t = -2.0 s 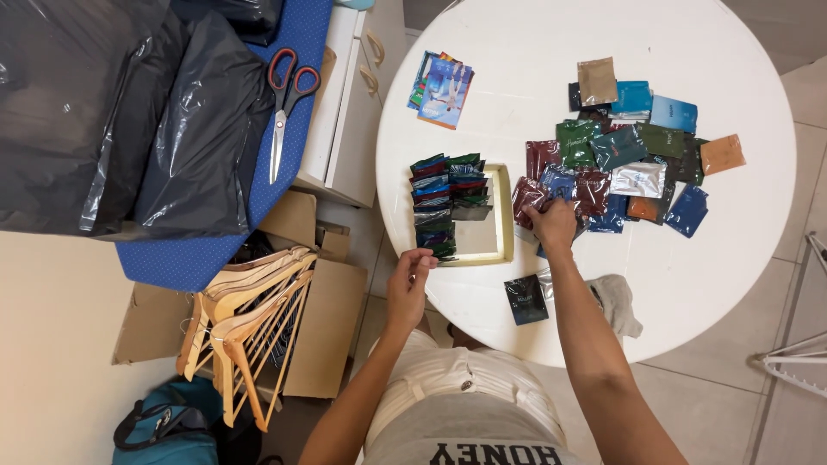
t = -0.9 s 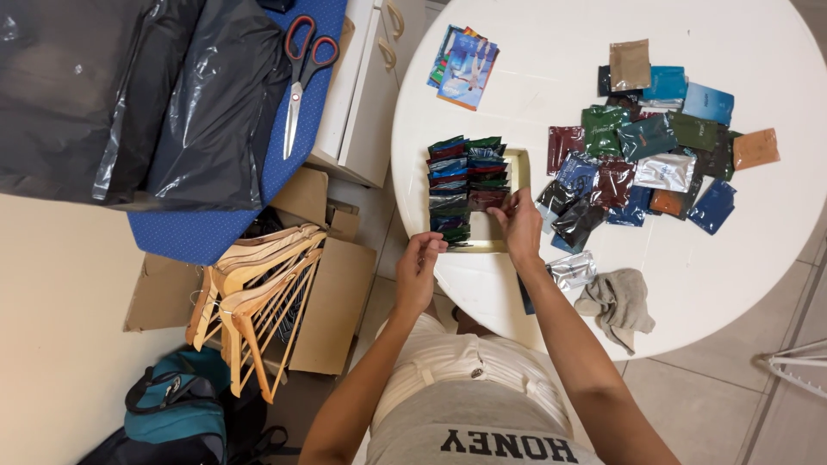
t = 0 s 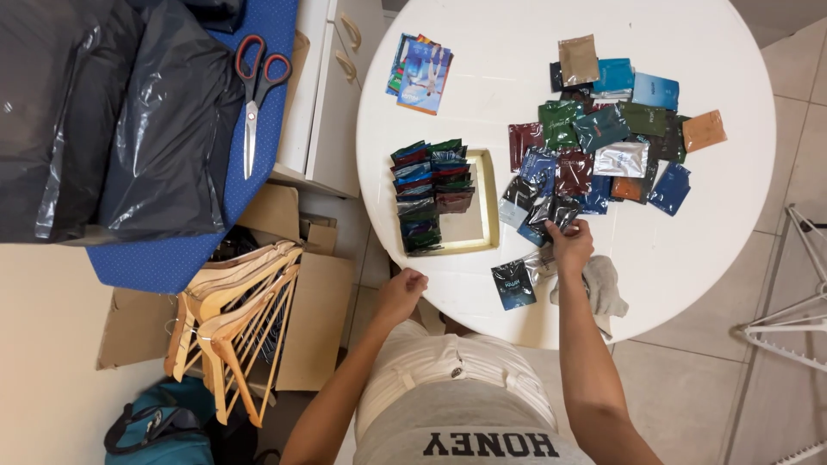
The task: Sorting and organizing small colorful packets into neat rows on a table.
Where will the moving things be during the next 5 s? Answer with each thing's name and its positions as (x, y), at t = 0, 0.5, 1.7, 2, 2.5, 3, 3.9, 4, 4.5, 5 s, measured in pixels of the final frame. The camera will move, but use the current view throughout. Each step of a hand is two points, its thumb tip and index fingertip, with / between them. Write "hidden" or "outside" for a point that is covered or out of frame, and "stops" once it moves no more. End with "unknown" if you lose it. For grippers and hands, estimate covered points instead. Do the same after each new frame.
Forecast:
cream tray of upright packets: (448, 201) (448, 201) (450, 204) (450, 205) (442, 182) (441, 178) (443, 177) stops
black packet: (563, 213) (462, 212) (445, 206) (445, 206) (445, 206) (445, 206) hidden hidden hidden hidden
black packet: (521, 192) (521, 192) (521, 192) (521, 192) (537, 203) (525, 173) (454, 187) (454, 187) (454, 187) hidden
maroon packet: (574, 172) (574, 172) (574, 172) (574, 172) (574, 172) (574, 172) (574, 172) (573, 174) (579, 176) (461, 188)
left hand: (429, 281)/(425, 280) (423, 261)/(430, 259) (420, 254)/(433, 257) (419, 253)/(434, 254) (410, 229)/(423, 230) stops
right hand: (546, 222)/(568, 222) (470, 217)/(479, 215) (516, 201)/(546, 201) (539, 207)/(547, 209) (530, 217)/(556, 210) (521, 183)/(537, 176) (548, 172)/(570, 170) (583, 180)/(595, 181) (591, 184)/(591, 191) (469, 200)/(476, 200)

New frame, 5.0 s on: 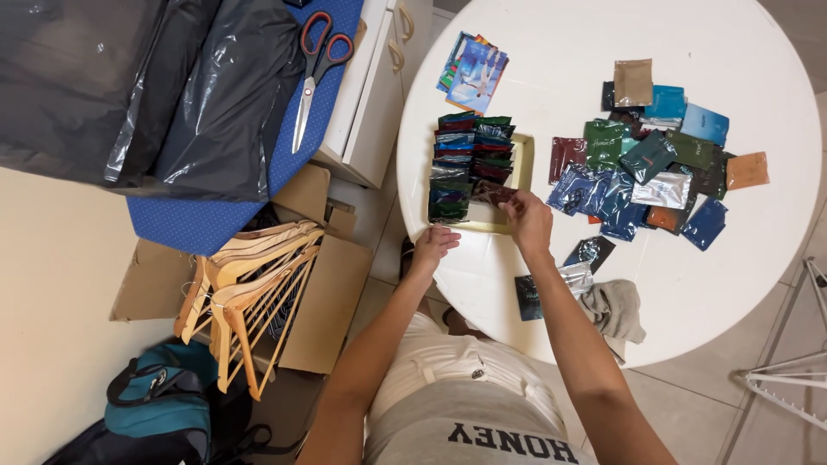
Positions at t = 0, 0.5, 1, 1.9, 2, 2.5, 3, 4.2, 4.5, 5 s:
blue packet: (570, 190) (570, 190) (575, 183) (498, 209) (491, 206) (483, 201) (483, 201) hidden hidden hidden
maroon packet: (567, 158) (567, 158) (567, 158) (567, 158) (567, 158) (567, 158) (566, 159) (477, 206) (476, 205) (486, 201)
blue packet: (596, 194) (596, 194) (596, 194) (596, 194) (596, 194) (596, 194) (596, 194) (596, 194) (596, 194) (575, 187)
left hand: (437, 222)/(448, 228) (436, 222)/(447, 228) (437, 220)/(449, 227) (434, 220)/(447, 226) (434, 220)/(445, 226) (435, 221)/(446, 227) (435, 224)/(446, 229) (456, 221)/(459, 214) (452, 215)/(453, 214) (447, 223)/(444, 221)
right hand: (500, 206)/(507, 208) (491, 210)/(505, 205) (559, 189)/(596, 189) (499, 217)/(511, 207) (498, 214)/(506, 206) (478, 208)/(504, 198) (563, 170)/(592, 175) (484, 205)/(484, 200) (479, 211)/(481, 184) (563, 203)/(597, 185)

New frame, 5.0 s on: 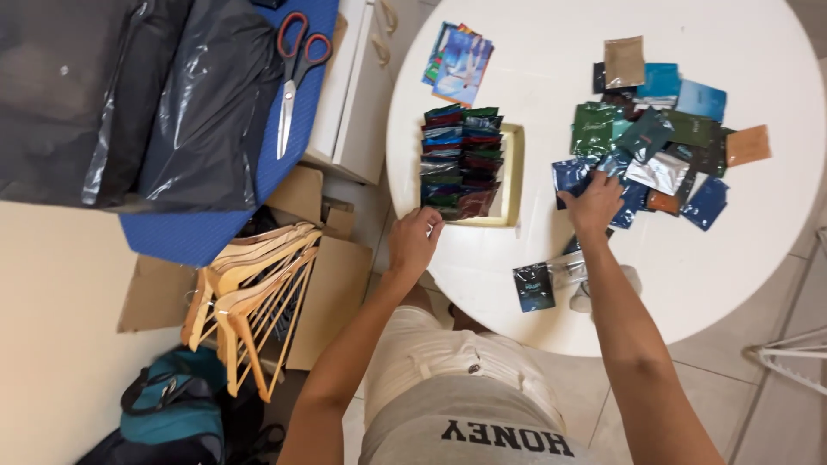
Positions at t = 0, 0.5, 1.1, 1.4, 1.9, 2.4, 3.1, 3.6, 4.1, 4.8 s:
blue packet: (571, 180) (479, 209) (442, 214) hidden hidden hidden hidden hidden hidden hidden
silver foil packet: (658, 172) (658, 172) (658, 172) (658, 172) (661, 167) (655, 173) (443, 220) hidden hidden hidden
dark blue packet: (627, 208) (627, 208) (627, 208) (627, 208) (627, 208) (627, 208) (627, 208) (627, 208) (614, 208) (488, 198)
left hand: (441, 225)/(439, 223) (435, 205)/(432, 194) (442, 205)/(436, 200) (440, 213)/(441, 208) (439, 215)/(437, 210) (438, 208)/(438, 207) (440, 207)/(439, 210) (440, 216)/(441, 210) (439, 225)/(438, 211) (495, 262)/(497, 245)
right hand: (560, 195)/(594, 175) (482, 214)/(491, 204) (446, 216)/(443, 213) (492, 209)/(506, 196) (654, 185)/(665, 194) (678, 186)/(680, 190) (452, 220)/(451, 217) (476, 211)/(505, 195) (609, 217)/(627, 218) (509, 209)/(497, 206)

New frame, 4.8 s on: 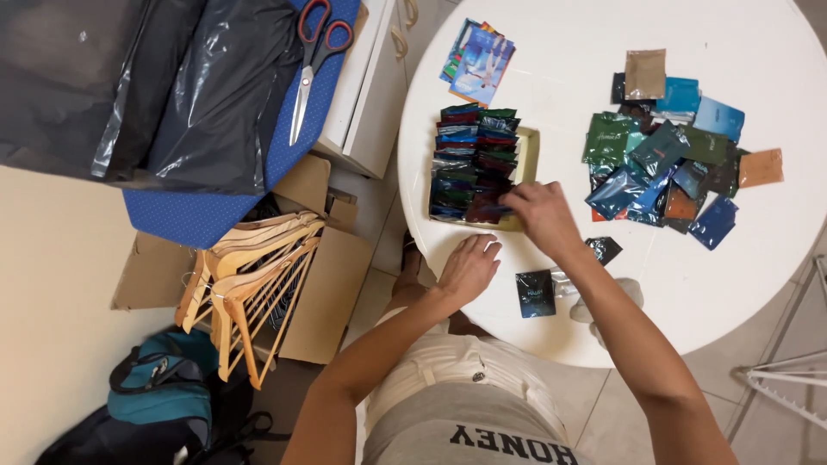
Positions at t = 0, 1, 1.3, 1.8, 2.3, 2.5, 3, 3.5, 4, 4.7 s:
left hand: (498, 262)/(500, 245) (499, 226)/(492, 213) (496, 230)/(490, 228) (471, 177)/(471, 176) (489, 183)/(489, 170) (472, 188)/(473, 182) (495, 179)/(487, 177) (472, 194)/(471, 191) (477, 179)/(472, 176) (477, 202)/(474, 192)
right hand: (516, 209)/(504, 206) (494, 207)/(510, 183) (501, 214)/(512, 189) (489, 213)/(509, 189) (488, 213)/(514, 196) (488, 217)/(514, 195) (485, 207)/(516, 179) (481, 207)/(509, 185) (481, 210)/(512, 180) (478, 212)/(516, 178)

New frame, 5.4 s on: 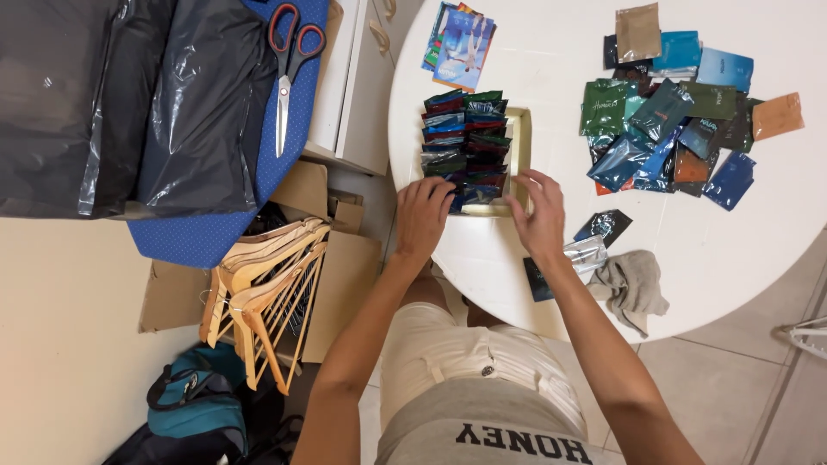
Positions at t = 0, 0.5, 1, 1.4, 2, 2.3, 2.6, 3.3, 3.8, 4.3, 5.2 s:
left hand: (453, 192)/(453, 186) (459, 190)/(454, 188) (461, 191)/(454, 187) (472, 192)/(458, 181) (481, 195)/(477, 180) (472, 202)/(470, 192) (469, 201)/(471, 190) (489, 111)/(486, 102) (508, 112)/(503, 105) (494, 150)/(493, 130) (503, 131)/(501, 128)
right hand: (504, 196)/(512, 172) (483, 200)/(479, 174) (481, 196)/(480, 175) (490, 195)/(488, 179) (488, 206)/(489, 180) (493, 202)/(491, 185) (497, 204)/(496, 174) (512, 101)/(501, 90) (528, 106)/(526, 76) (521, 144)/(523, 124) (514, 147)/(516, 139)

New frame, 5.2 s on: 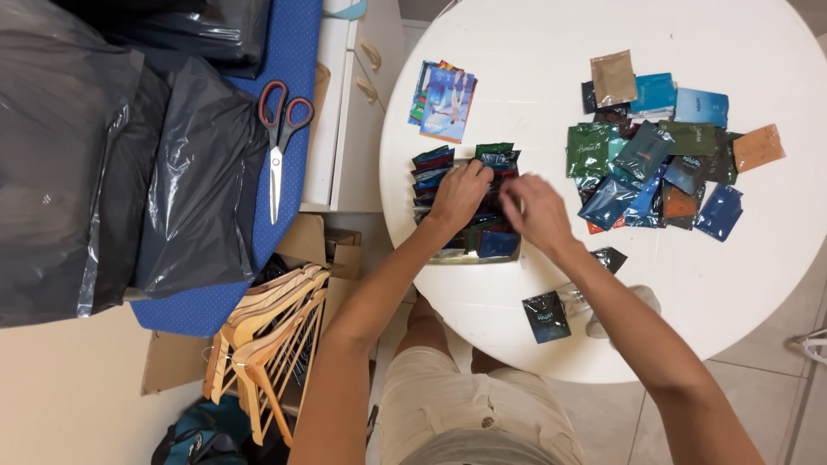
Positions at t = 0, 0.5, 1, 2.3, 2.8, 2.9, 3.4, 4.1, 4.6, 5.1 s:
left hand: (489, 182)/(487, 179) (464, 204)/(462, 198) (445, 218)/(449, 216) (483, 181)/(477, 183) (471, 214)/(477, 199) (473, 213)/(475, 203) (489, 211)/(491, 197) (479, 230)/(486, 223) (483, 243)/(482, 228) (467, 165)/(465, 161)
right hand: (501, 198)/(501, 190) (488, 204)/(485, 192) (470, 238)/(473, 208) (511, 218)/(499, 195) (503, 231)/(512, 182) (500, 231)/(524, 180) (515, 220)/(536, 202) (487, 220)/(506, 218) (487, 224)/(507, 212) (480, 220)/(507, 213)

